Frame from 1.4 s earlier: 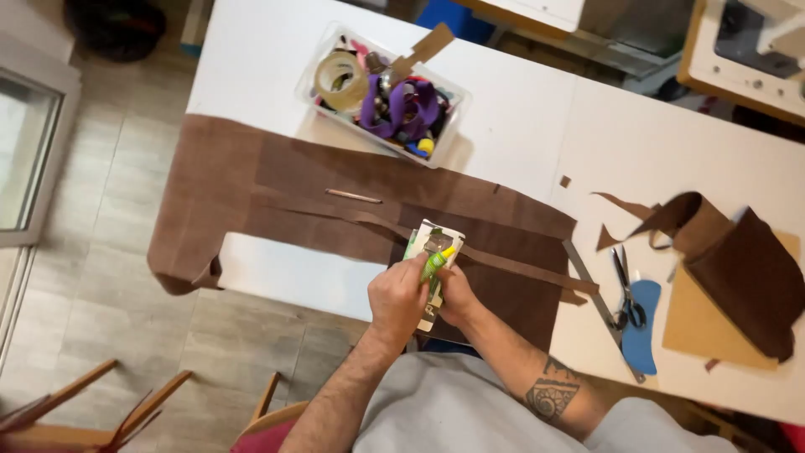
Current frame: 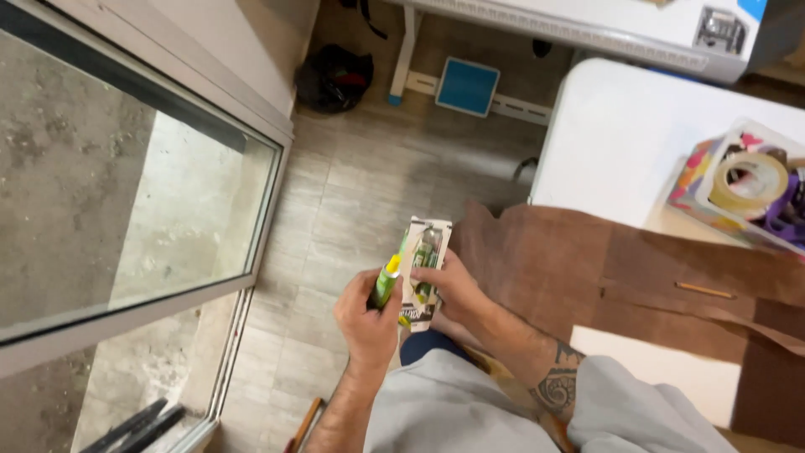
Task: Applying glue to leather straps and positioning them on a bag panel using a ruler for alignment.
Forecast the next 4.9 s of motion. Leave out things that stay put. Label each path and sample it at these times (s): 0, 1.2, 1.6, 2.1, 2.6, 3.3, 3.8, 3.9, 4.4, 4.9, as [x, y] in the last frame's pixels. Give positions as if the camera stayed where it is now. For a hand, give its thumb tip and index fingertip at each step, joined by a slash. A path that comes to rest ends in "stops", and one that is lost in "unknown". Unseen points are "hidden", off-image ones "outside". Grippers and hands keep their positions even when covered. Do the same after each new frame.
green glue tube: [385, 284] [341, 106] [337, 123] [304, 97] [275, 75] [426, 244] outside outside outside outside
yellow glue cap: [394, 263] hidden hidden [311, 98] [281, 68] [467, 219] outside outside outside outside
glue blister packaging: [424, 269] [372, 95] [352, 112] hidden hidden hidden hidden hidden hidden hidden
black trash bag: [335, 78] [335, 78] [320, 104] [321, 89] [331, 95] stops
left hand: [396, 273]/[389, 275] [336, 107]/[342, 81] [328, 121]/[330, 120] [298, 94]/[303, 87] [283, 72]/[280, 79] [441, 222]/[449, 256] outside outside outside outside
right hand: [402, 271]/[411, 253] [367, 93]/[376, 89] [351, 102]/[352, 96] [326, 104]/[333, 107] [323, 104]/[330, 104] [427, 313]/[432, 303] outside outside outside outside

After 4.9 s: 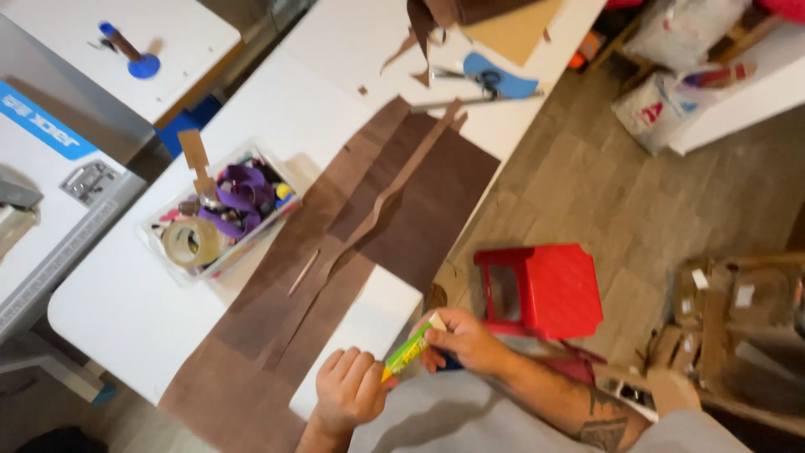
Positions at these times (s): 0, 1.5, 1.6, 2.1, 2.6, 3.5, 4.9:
green glue tube: [411, 346] [401, 91] [402, 94] hidden hidden [411, 152] [486, 121]
yellow glue cap: [386, 374] [432, 94] [427, 95] [407, 101] [434, 158] hidden hidden
left hand: [396, 384]/[373, 387] [422, 77]/[409, 84] [434, 86]/[414, 80] [386, 107]/[387, 112] [420, 152]/[416, 156] [402, 160]/[400, 156] [487, 112]/[463, 129]
right hand: [425, 335]/[413, 340] [429, 90]/[443, 108] [435, 94]/[447, 108] [407, 102]/[422, 106] [425, 153]/[441, 158] [394, 134]/[422, 143] [485, 126]/[503, 134]

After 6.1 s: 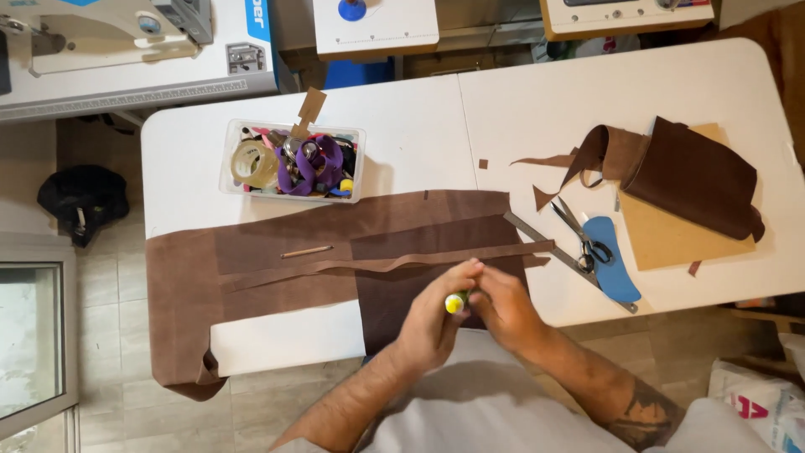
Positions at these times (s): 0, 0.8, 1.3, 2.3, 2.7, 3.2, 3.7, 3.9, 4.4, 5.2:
green glue tube: [458, 301] [458, 287] hidden hidden hidden hidden hidden hidden hidden [435, 230]
yellow glue cap: [454, 303] [477, 332] hidden hidden hidden hidden [477, 261] [474, 261] [457, 240] [450, 227]
left hand: [463, 306]/[474, 284] [476, 309]/[478, 293] [468, 311]/[461, 310] [531, 400]/[554, 405] unknown
right hand: [476, 299]/[459, 288] [472, 326]/[482, 341] [469, 327]/[477, 341] [542, 241]/[527, 248] [536, 265]/[529, 267] [541, 270]/[538, 272] [480, 255]/[484, 276] [471, 255]/[474, 273] [457, 239]/[458, 248] [445, 225]/[446, 234]

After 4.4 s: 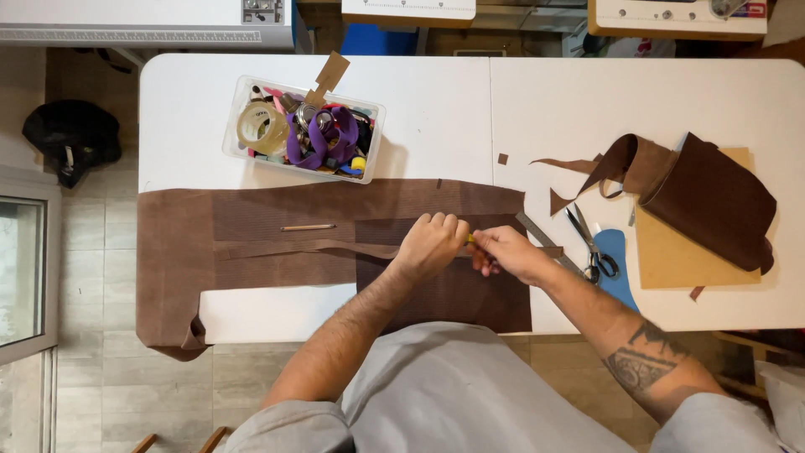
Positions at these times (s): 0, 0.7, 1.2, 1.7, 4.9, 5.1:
green glue tube: hidden [450, 224] [460, 222] [457, 221] [579, 272] [603, 244]
yellow glue cap: [472, 238] [468, 224] hidden hidden [550, 228] [550, 228]
left hand: [457, 236]/[455, 232] [447, 225]/[446, 229] [449, 221]/[448, 225] [454, 228]/[451, 222] [431, 365]/[438, 359] [427, 331]/[434, 324]
right hand: [472, 238]/[471, 247] [463, 222]/[462, 231] [470, 220]/[469, 223] [551, 206]/[553, 208] [564, 271]/[568, 265] [589, 243]/[591, 241]

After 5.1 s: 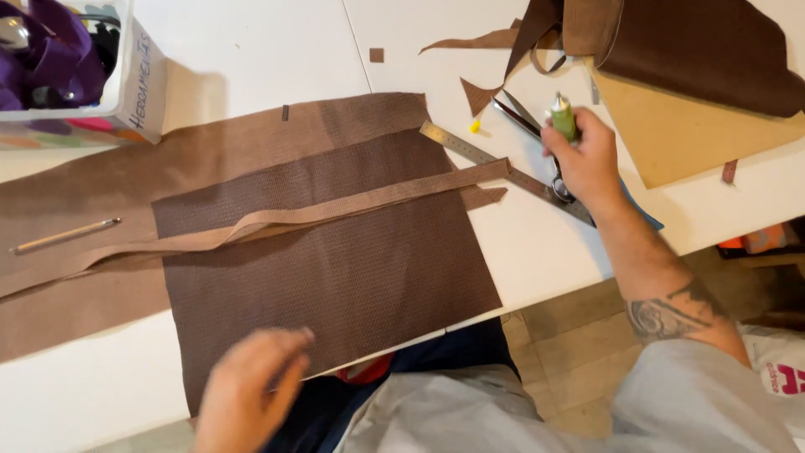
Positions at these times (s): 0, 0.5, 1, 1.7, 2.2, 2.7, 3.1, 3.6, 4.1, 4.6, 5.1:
green glue tube: [563, 122] [515, 108] [488, 112] [491, 123] stops
long brown leather strap: [239, 228] [260, 223] [210, 215] [217, 248] [121, 244] [153, 204] [162, 207] [159, 194] [164, 239] [171, 233] [331, 296]
long brown leather strap: hidden [197, 194] [197, 194] [197, 194] [197, 194] [263, 265] [356, 55] [411, 25] [409, 20] [398, 19] [398, 19]
left hand: [307, 358]/[316, 339] [252, 227]/[253, 213] [203, 204]/[161, 234] [174, 211]/[162, 228] [64, 266]/[52, 250] [39, 202]/[32, 227] [83, 212]/[64, 241] [83, 218]/[49, 252] [96, 267]/[78, 257] [60, 264]/[43, 295] outside/[12, 424]
right hand: [542, 129]/[545, 125] [505, 122]/[522, 101] [461, 129]/[476, 99] [280, 270]/[278, 263] [350, 163]/[354, 151] [328, 252]/[325, 255] [411, 11]/[427, 17] [359, 202]/[367, 183] [347, 122]/[353, 121] [362, 215]/[373, 201] [610, 166]/[621, 151]

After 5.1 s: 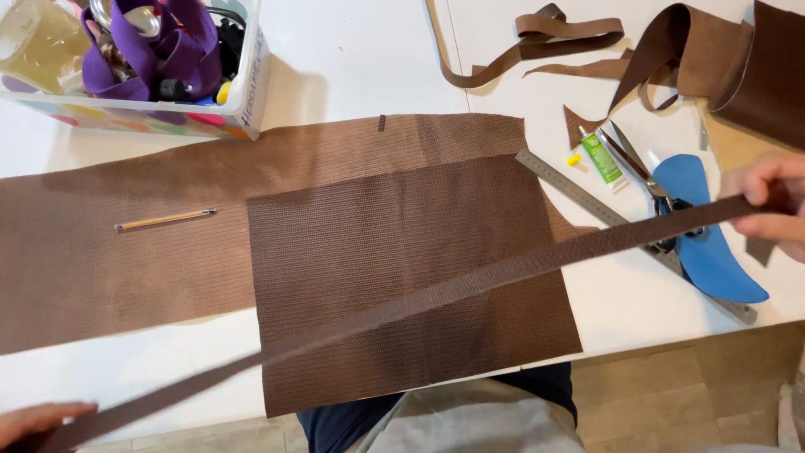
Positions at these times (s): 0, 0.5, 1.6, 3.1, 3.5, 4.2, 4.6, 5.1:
long brown leather strap: [402, 306] [298, 142] [326, 136] [338, 89] [340, 93] [355, 80] [343, 117] [335, 142]
metal ruler: [623, 226] [623, 226] [623, 226] [615, 213] [629, 203] [731, 171] [781, 235] [572, 399]
black-handled scissors: [654, 189] [654, 189] [654, 189] [654, 189] [654, 189] [678, 176] [640, 191] [640, 191]
blue curved template: [702, 237] [702, 237] [702, 237] [702, 237] [702, 237] [690, 198] [683, 223] [683, 223]
right hand: [736, 220]/[752, 206] [686, 50]/[664, 43] [454, 192]/[442, 168] [617, 225]/[620, 202] [617, 206]/[620, 189] [773, 96]/[774, 90] outside [559, 386]/[554, 356]

